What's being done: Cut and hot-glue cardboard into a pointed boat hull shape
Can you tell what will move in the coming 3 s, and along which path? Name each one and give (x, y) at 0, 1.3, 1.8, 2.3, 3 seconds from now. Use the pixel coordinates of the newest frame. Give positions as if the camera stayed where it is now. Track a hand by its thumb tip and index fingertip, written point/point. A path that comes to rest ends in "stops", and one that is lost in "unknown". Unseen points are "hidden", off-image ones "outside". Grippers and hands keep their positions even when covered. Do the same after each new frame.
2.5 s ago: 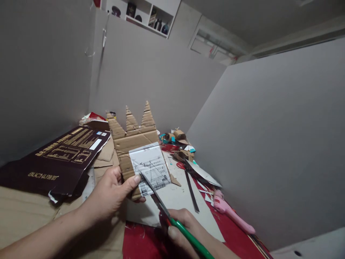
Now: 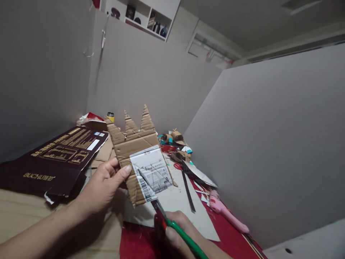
zigzag-cut cardboard with white label: (140, 156) (142, 162) (143, 163) (124, 142) (126, 142)
left hand: (135, 164)/(139, 158) (143, 176)/(144, 170) (142, 176)/(145, 168) (129, 160)/(131, 150) (132, 161)/(131, 159)
right hand: (165, 228)/(167, 244) (167, 227)/(169, 241) (165, 226)/(173, 243) (175, 219)/(169, 237) (173, 223)/(171, 238)

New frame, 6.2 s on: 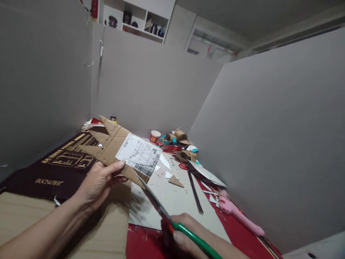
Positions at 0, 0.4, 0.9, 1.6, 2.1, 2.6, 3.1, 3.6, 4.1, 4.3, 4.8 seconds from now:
zigzag-cut cardboard with white label: (125, 150) (128, 153) (132, 156) (132, 155) (133, 154) (124, 145) (121, 143) (124, 149) (141, 161) (140, 163) (140, 166)
large scissors with green and red handles: (168, 219) (167, 216) (166, 216) (164, 214) (163, 214) (165, 209) (168, 199) (155, 209) (162, 217) (162, 217) (157, 214)
left hand: (127, 163)/(126, 163) (131, 167)/(130, 159) (135, 170)/(136, 164) (137, 172)/(135, 164) (137, 172)/(136, 166) (127, 160)/(124, 155) (125, 160)/(120, 161) (125, 161)/(125, 158) (140, 176)/(140, 162) (139, 177)/(140, 162) (139, 180)/(141, 166)
right hand: (175, 231)/(172, 241) (173, 230)/(172, 245) (172, 228)/(175, 245) (162, 227)/(170, 240) (160, 227)/(169, 237) (166, 227)/(173, 235) (165, 210)/(173, 210) (165, 216)/(162, 211) (156, 200)/(145, 188) (151, 197)/(144, 192) (149, 200)/(138, 192)

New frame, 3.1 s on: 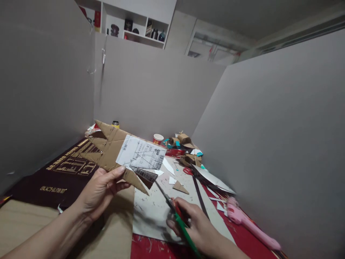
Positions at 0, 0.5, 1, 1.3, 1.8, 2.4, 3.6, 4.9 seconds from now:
zigzag-cut cardboard with white label: (123, 151) (127, 157) (144, 169) (143, 171) (143, 174) (131, 162) (131, 165) (135, 172)
large scissors with green and red handles: (173, 209) (160, 218) (167, 229) (167, 229) (161, 224) (157, 221) (185, 245) (174, 237)
left hand: (128, 169)/(123, 170) (127, 170)/(128, 166) (143, 185)/(143, 170) (142, 187)/(143, 169) (142, 190)/(144, 174) (129, 173)/(120, 179) (130, 179)/(132, 161) (134, 184)/(138, 166)
right hand: (170, 220)/(178, 221) (169, 227)/(167, 221) (160, 211)/(148, 198) (154, 207)/(148, 202) (153, 211)/(141, 201) (176, 234)/(166, 220) outside (170, 256)/outside

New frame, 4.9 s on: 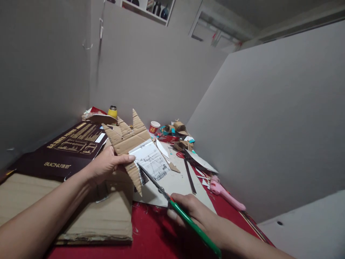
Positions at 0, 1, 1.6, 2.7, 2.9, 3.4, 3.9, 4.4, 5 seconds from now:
zigzag-cut cardboard with white label: (137, 149) (139, 153) (131, 136) (135, 137) stops
large scissors with green and red handles: (169, 200) (170, 206) (183, 214) (163, 194) (161, 193) stops
left hand: (137, 158)/(139, 144) (137, 161)/(141, 145) (131, 147)/(131, 139) (134, 148)/(134, 146) (134, 147)/(134, 148) (134, 149)/(122, 158) (133, 149)/(130, 147) (131, 150)/(133, 140) (132, 148)/(130, 145)
right hand: (166, 211)/(176, 220) (175, 219)/(172, 227) (195, 234)/(178, 222) (165, 203)/(171, 216) (161, 203)/(168, 215) (157, 200)/(166, 212) (155, 204)/(162, 208) (156, 205)/(163, 208) (156, 202)/(162, 204)

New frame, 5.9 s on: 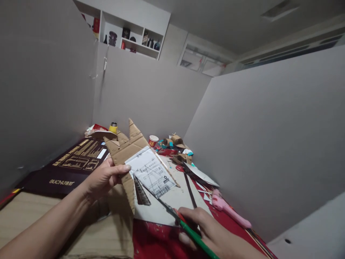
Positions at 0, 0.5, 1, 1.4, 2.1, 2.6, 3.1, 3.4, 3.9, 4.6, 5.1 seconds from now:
zigzag-cut cardboard with white label: (140, 160) (142, 167) (139, 162) (137, 161) (139, 162) (138, 164) (138, 163) (139, 163) (139, 163) (140, 168) (140, 168)
large scissors with green and red handles: (175, 215) (175, 220) (170, 216) (169, 216) (164, 215) (165, 218) (164, 220) (164, 219) (165, 222) (168, 228) (169, 228)
left hand: (133, 167)/(136, 154) (135, 172)/(139, 160) (133, 168)/(137, 156) (133, 168)/(136, 156) (134, 170)/(137, 161) (134, 171)/(138, 161) (135, 171)/(138, 161) (134, 171)/(137, 159) (134, 171)/(139, 158) (136, 176)/(141, 161) (136, 176)/(140, 162)
right hand: (178, 234)/(182, 235) (174, 234)/(177, 236) (170, 232)/(173, 235) (169, 232)/(171, 237) (165, 232)/(171, 237) (163, 231)/(173, 240) (165, 237)/(166, 244) (165, 234)/(168, 240) (165, 237)/(173, 244) (170, 243)/(181, 250) (173, 243)/(175, 250)

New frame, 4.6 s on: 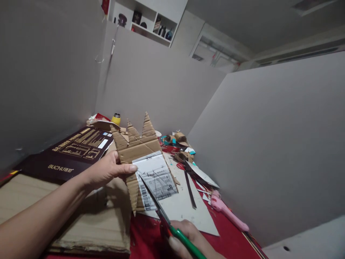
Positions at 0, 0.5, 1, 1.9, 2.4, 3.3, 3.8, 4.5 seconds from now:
zigzag-cut cardboard with white label: (144, 161) (144, 161) (132, 141) (129, 142) (132, 138) (137, 145) (129, 139) (142, 149)
large scissors with green and red handles: (168, 224) (168, 225) (187, 217) (174, 185) (184, 186) (157, 192) (163, 200) (173, 212)
left hand: (139, 169)/(145, 153) (139, 169)/(144, 155) (130, 152)/(133, 142) (126, 149)/(129, 143) (127, 148)/(129, 138) (135, 159)/(136, 156) (131, 150)/(131, 150) (141, 161)/(131, 167)
right hand: (170, 240)/(179, 247) (174, 241)/(173, 246) (177, 226)/(175, 219) (148, 177)/(156, 180) (146, 178)/(153, 174) (155, 176)/(154, 185) unknown

